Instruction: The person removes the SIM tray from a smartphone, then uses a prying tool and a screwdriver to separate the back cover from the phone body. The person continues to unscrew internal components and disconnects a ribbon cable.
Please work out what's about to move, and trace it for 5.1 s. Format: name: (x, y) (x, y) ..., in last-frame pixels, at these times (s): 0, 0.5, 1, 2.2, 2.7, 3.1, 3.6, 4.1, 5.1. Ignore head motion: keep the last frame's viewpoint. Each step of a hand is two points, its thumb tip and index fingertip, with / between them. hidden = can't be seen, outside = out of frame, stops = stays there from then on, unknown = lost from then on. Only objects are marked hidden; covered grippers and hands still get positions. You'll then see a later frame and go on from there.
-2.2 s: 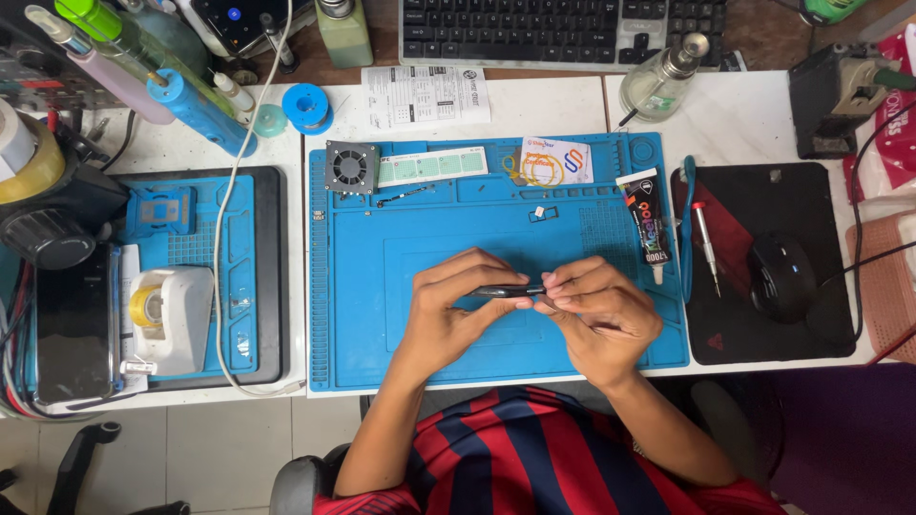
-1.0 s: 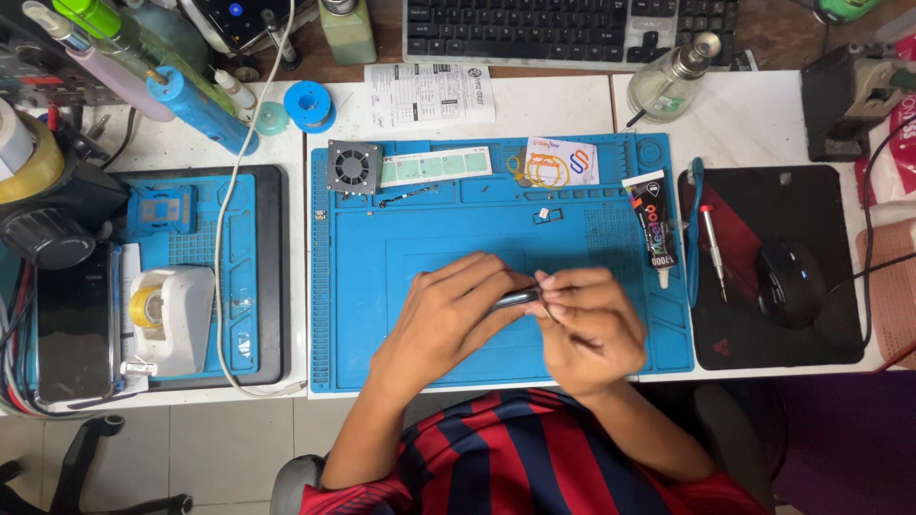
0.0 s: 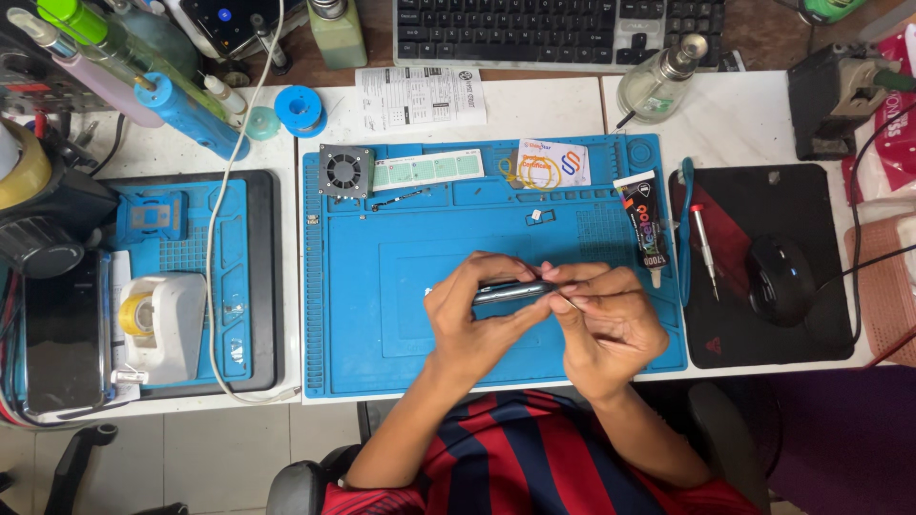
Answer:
black smartphone body: (510, 292) (525, 290) (534, 293) (556, 285) (556, 280) (554, 283) (554, 283) (537, 289) (524, 283)
black phone back cover: (510, 289) (525, 287) (534, 291) (555, 282) (556, 277) (554, 280) (554, 280) (537, 286) (524, 279)
triangular prying pick: (568, 300) (572, 292) (574, 297) (577, 297) (587, 283) (584, 285) hidden hidden hidden
left hand: (557, 297)/(524, 271) (570, 293)/(537, 277) (576, 293)/(546, 280) (585, 290)/(565, 274) (586, 282)/(564, 270) (590, 282)/(558, 273) (588, 285)/(556, 270) (578, 281)/(487, 245) (576, 268)/(503, 218)
right hand: (553, 295)/(577, 297) (560, 292)/(584, 294) (572, 291)/(588, 295) (582, 293)/(581, 284) (592, 291)/(592, 286) (589, 280)/(598, 282) (593, 272)/(596, 271) (570, 294)/(577, 294) (543, 280)/(540, 277)

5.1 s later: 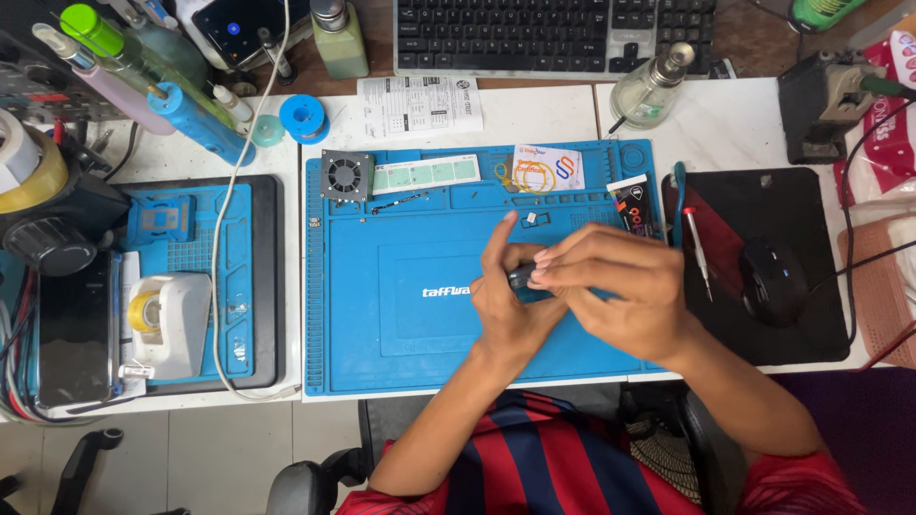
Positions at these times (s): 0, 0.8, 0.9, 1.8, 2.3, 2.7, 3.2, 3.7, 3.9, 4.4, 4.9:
black smartphone body: (527, 282) (505, 271) (503, 267) (505, 289) (509, 296) (509, 295) (508, 298) (510, 306) stops
black phone back cover: (527, 278) (510, 267) (507, 263) (506, 285) (520, 289) (545, 249) (531, 203) (517, 238) (565, 208) (629, 170) (587, 174)
triangular prying pick: hidden hidden hidden (542, 251) (552, 268) hidden hidden hidden hidden hidden hidden
left hand: (578, 270)/(508, 219) (506, 253)/(450, 197) (500, 252)/(448, 198) (472, 325)/(460, 251) (471, 330)/(467, 259) (474, 335)/(469, 262) (477, 340)/(469, 267) (479, 345)/(444, 260) (464, 235)/(446, 222) (545, 224)/(533, 213) (515, 241)/(529, 235)
right hand: (545, 277)/(542, 274) (560, 308)/(529, 260) (552, 327)/(516, 269) (539, 321)/(523, 252) (550, 325)/(537, 267) (568, 257)/(555, 234) (558, 211)/(563, 198) (549, 238)/(550, 218) (601, 214)/(607, 192) (666, 186)/(672, 173) (635, 179)/(627, 172)

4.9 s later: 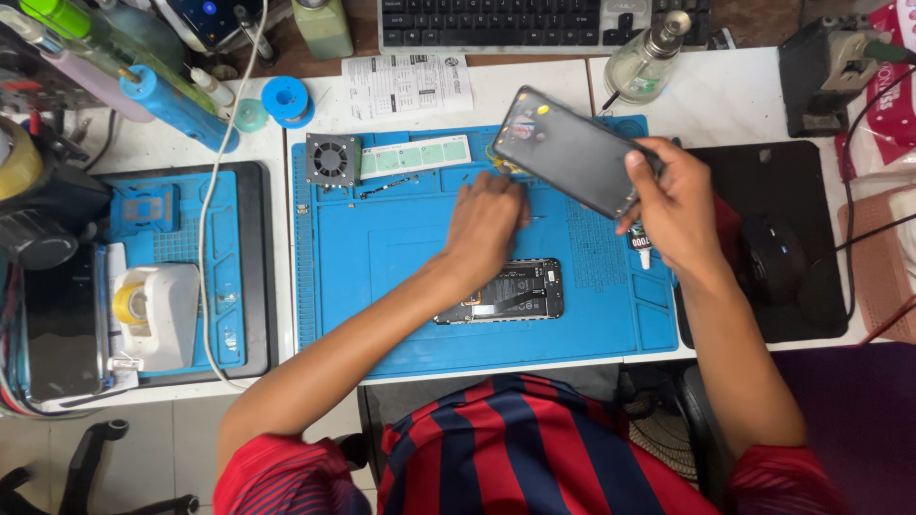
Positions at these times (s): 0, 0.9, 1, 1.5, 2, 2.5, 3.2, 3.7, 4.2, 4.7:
black phone back cover: (575, 153) (494, 222) stops
SIM tray with white card: (521, 211) (490, 233) (490, 233) (490, 233) (490, 233) (490, 233) (490, 233) (490, 233) hidden hidden
red-capped precision screwdriver: (691, 230) (691, 230) (691, 230) (691, 230) (691, 230) (691, 230) (688, 204) (717, 189) (497, 240) (495, 241)
left hand: (503, 224)/(517, 217) (488, 230)/(484, 191) (481, 247)/(476, 178) (476, 262)/(466, 196) (464, 330)/(455, 251) (454, 337)/(452, 257) (456, 334)/(451, 254) (463, 331)/(441, 239) (466, 330)/(445, 246) (466, 335)/(441, 248)
right hand: (624, 158)/(617, 150) (546, 190)/(529, 178) (563, 176)/(543, 160) (492, 174)/(489, 172) (483, 180)/(472, 166) (558, 477)/(562, 468) (687, 217)/(690, 184) (713, 201)/(742, 148) (496, 239)/(491, 199) (496, 240)/(486, 203)

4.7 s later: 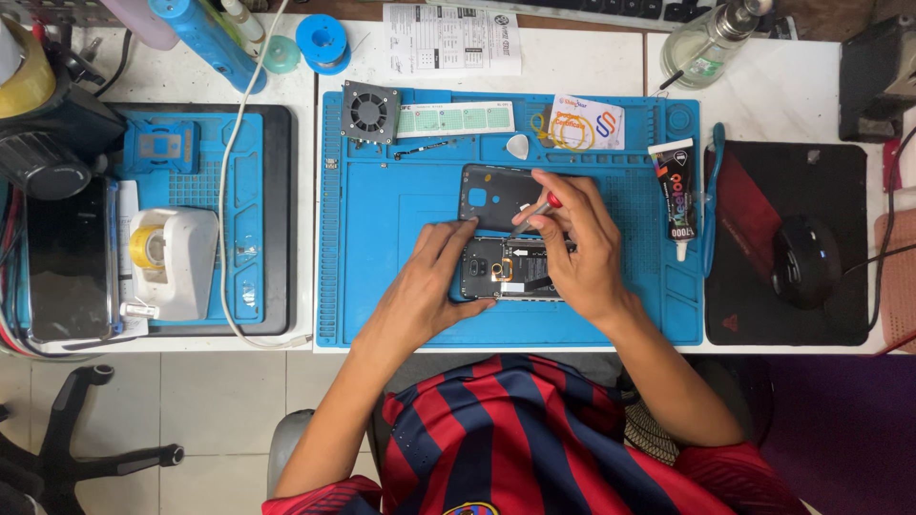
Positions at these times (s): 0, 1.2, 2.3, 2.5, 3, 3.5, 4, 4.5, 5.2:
red-capped precision screwdriver: (534, 216) (510, 232) (513, 226) (514, 226) (515, 223) (517, 220) (519, 214) (529, 207) (491, 232)
left hand: (490, 310)/(475, 217) (488, 308)/(475, 230) (489, 306)/(476, 225) (488, 305)/(479, 225) (487, 263)/(479, 232) (489, 255)/(499, 239) (490, 252)/(497, 238) (470, 236)/(475, 225) (492, 212)/(498, 204)
right hand: (535, 215)/(534, 175) (496, 226)/(492, 194) (501, 224)/(491, 189) (508, 225)/(494, 191) (511, 214)/(497, 187) (512, 217)/(501, 182) (511, 230)/(507, 172) (515, 218)/(527, 160) (485, 240)/(485, 202)

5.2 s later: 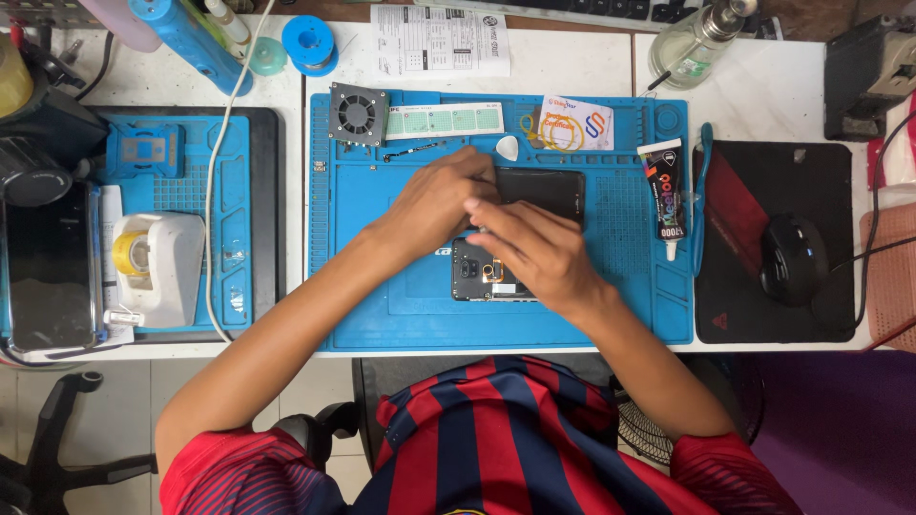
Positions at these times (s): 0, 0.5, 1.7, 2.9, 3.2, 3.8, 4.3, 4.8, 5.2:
red-capped precision screwdriver: (479, 232) (468, 235) (475, 221) (484, 210) (487, 217) (496, 212) (493, 218) (493, 211) (480, 219)
left hand: (483, 211)/(488, 203) (491, 205)/(496, 192) (436, 229)/(446, 213) (448, 220)/(454, 204) (460, 192)/(467, 176) (420, 221)/(422, 205) (396, 279)/(396, 263) (435, 264)/(435, 245) (462, 238)/(461, 212)
right hand: (474, 239)/(473, 202) (474, 233)/(452, 203) (474, 216)/(457, 182) (476, 215)/(471, 177) (486, 226)/(475, 181) (494, 210)/(492, 180) (490, 208)/(487, 176) (484, 215)/(484, 179) (477, 221)/(469, 185)

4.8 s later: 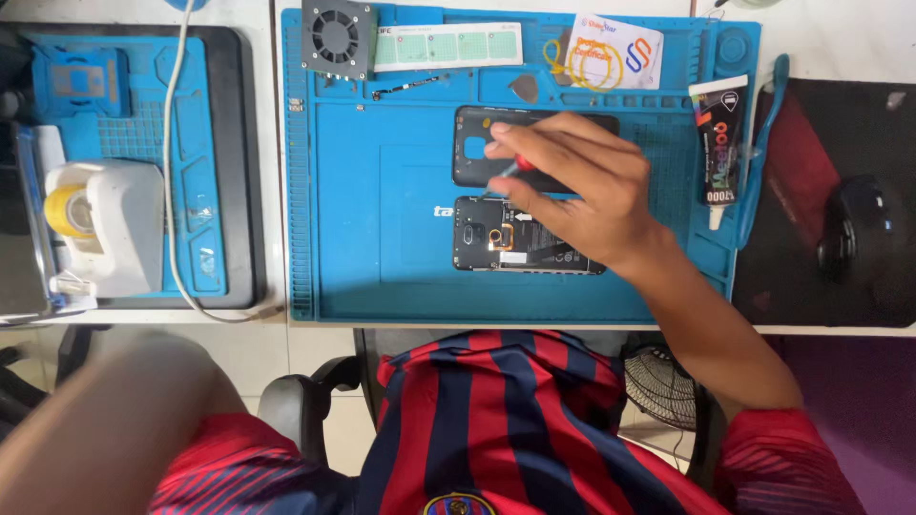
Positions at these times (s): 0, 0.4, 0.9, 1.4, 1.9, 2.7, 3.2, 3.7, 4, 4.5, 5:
red-capped precision screwdriver: (508, 173) (491, 186) (498, 180) (510, 170) (499, 179) (488, 200) (477, 200) (466, 200) (460, 201) (467, 187) (473, 183)
left hand: (417, 278)/(411, 266) (469, 200)/(469, 167) (476, 216)/(485, 189) (477, 216)/(484, 190) (463, 175)/(473, 155) (512, 160)/(530, 150) (523, 161)/(540, 156) (446, 198)/(474, 124) (445, 184)/(465, 130) (456, 219)/(468, 180) (455, 216)/(466, 189)
right hand: (497, 177)/(498, 132) (487, 185)/(478, 141) (498, 172)/(483, 140) (501, 181)/(499, 112) (487, 189)/(485, 135) (473, 210)/(466, 168) (460, 251)/(439, 237) (458, 225)/(421, 198) (460, 196)/(428, 163) (457, 182)/(441, 146) (462, 186)/(449, 134)

